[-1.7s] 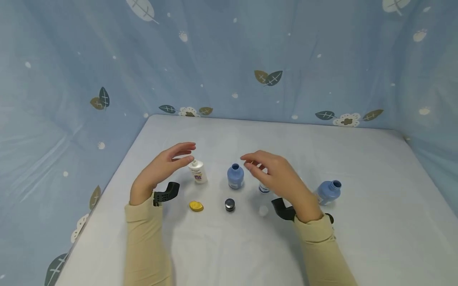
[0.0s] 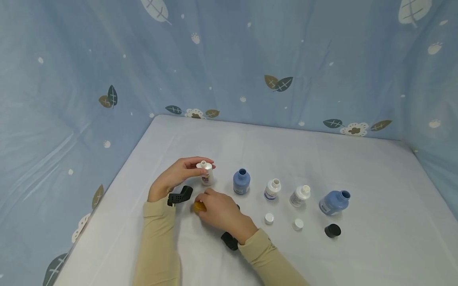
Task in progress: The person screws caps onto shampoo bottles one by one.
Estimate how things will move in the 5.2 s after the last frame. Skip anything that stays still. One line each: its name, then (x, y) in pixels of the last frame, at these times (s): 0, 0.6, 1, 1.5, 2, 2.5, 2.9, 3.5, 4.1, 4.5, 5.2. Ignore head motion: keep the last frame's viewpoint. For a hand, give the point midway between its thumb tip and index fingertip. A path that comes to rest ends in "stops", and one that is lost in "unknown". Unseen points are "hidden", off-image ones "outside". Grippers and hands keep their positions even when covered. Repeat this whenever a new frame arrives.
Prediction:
yellow oval cap: (200, 207) (211, 166) (210, 156) (201, 162) stops
right hand: (195, 210) (206, 166) (207, 155) (200, 162) (199, 163) (201, 164) (206, 164) stops

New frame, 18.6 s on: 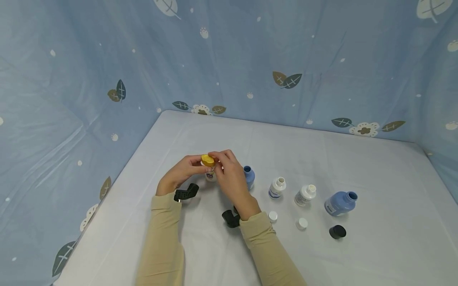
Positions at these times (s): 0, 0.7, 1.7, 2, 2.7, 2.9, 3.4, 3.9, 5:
left hand: (210, 166) (209, 165) (210, 165) (210, 165) (209, 165) (209, 165) (209, 165) (210, 163) (196, 128)
right hand: (210, 159) (208, 159) (208, 159) (208, 159) (208, 159) (207, 160) (207, 160) (207, 160) (233, 141)

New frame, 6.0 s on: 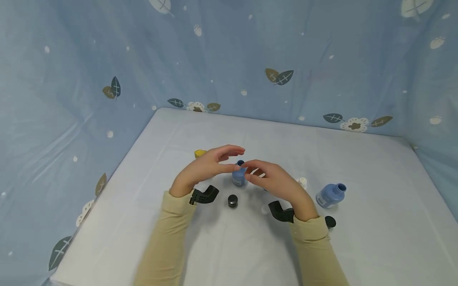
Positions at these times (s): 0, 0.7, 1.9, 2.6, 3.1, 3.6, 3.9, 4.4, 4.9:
black round cap: (233, 201) (233, 200) (244, 163) stops
left hand: (239, 159) (246, 168) (243, 171) stops
right hand: (242, 174) (228, 202) (237, 164) stops

